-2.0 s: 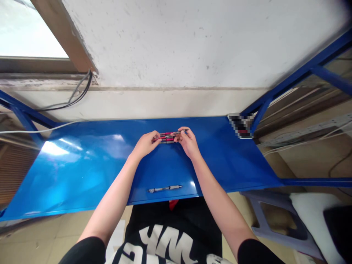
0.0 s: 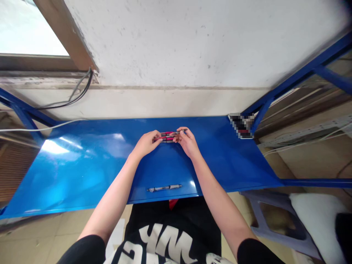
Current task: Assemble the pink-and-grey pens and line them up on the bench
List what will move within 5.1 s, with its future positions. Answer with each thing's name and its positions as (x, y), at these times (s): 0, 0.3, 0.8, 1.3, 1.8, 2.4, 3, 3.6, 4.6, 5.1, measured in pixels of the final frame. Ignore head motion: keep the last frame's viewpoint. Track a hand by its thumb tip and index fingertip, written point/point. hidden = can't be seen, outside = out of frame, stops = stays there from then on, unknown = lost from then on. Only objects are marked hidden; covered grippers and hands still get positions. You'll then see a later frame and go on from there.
left hand: (161, 140)/(160, 139) (161, 140)/(160, 140) (161, 139)/(160, 140) (161, 140)/(161, 139) (162, 139)/(162, 142) (163, 140)/(162, 140) (161, 138)/(162, 137) (162, 140)/(161, 130) (151, 147)/(150, 144) (150, 142)/(149, 144)

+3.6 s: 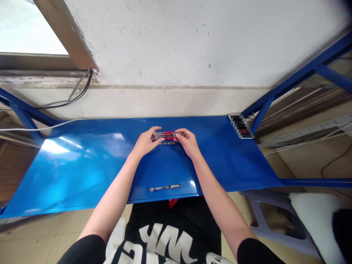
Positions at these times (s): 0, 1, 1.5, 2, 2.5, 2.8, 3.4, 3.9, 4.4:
left hand: (162, 139)/(161, 129) (151, 147)/(150, 144) (150, 142)/(149, 144) (150, 142)/(147, 143) (150, 140)/(148, 142) (153, 134)/(153, 135) (154, 127)/(156, 131) (152, 125)/(153, 131) (154, 127)/(156, 133)

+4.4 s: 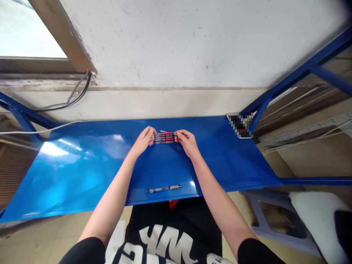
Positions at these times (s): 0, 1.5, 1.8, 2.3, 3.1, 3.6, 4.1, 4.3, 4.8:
grey and clear pen: (171, 133) (167, 138) (168, 137) (167, 138) (166, 138) (166, 138) (166, 138) (165, 137) (161, 135)
left hand: (153, 128)/(155, 134) (162, 141)/(164, 140) (160, 139)/(162, 138) (160, 139)/(163, 138) (160, 140)/(163, 139) (162, 141)/(164, 140) (164, 140)/(165, 140) (162, 138)/(162, 137) (154, 128)/(149, 124)
right hand: (177, 133)/(176, 134) (171, 137)/(171, 139) (174, 136)/(174, 135) (172, 137)/(173, 137) (172, 137)/(172, 137) (173, 136)/(174, 141) (175, 134)/(176, 144) (175, 133)/(176, 142) (167, 141)/(170, 144)

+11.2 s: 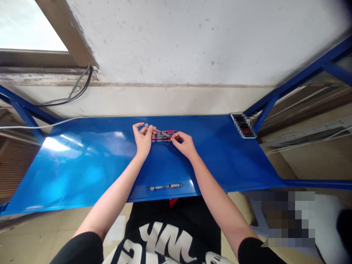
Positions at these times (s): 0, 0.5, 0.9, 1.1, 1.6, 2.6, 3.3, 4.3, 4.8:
grey and clear pen: (161, 132) (161, 132) (161, 132) (161, 132) (162, 132) (162, 131) (164, 132) (163, 141) (164, 143)
left hand: (153, 124)/(143, 125) (153, 125)/(143, 125) (152, 125)/(144, 126) (153, 124)/(144, 125) (153, 125)/(144, 125) (153, 125)/(145, 126) (158, 130)/(152, 128) (152, 147)/(151, 143) (152, 145)/(151, 141)

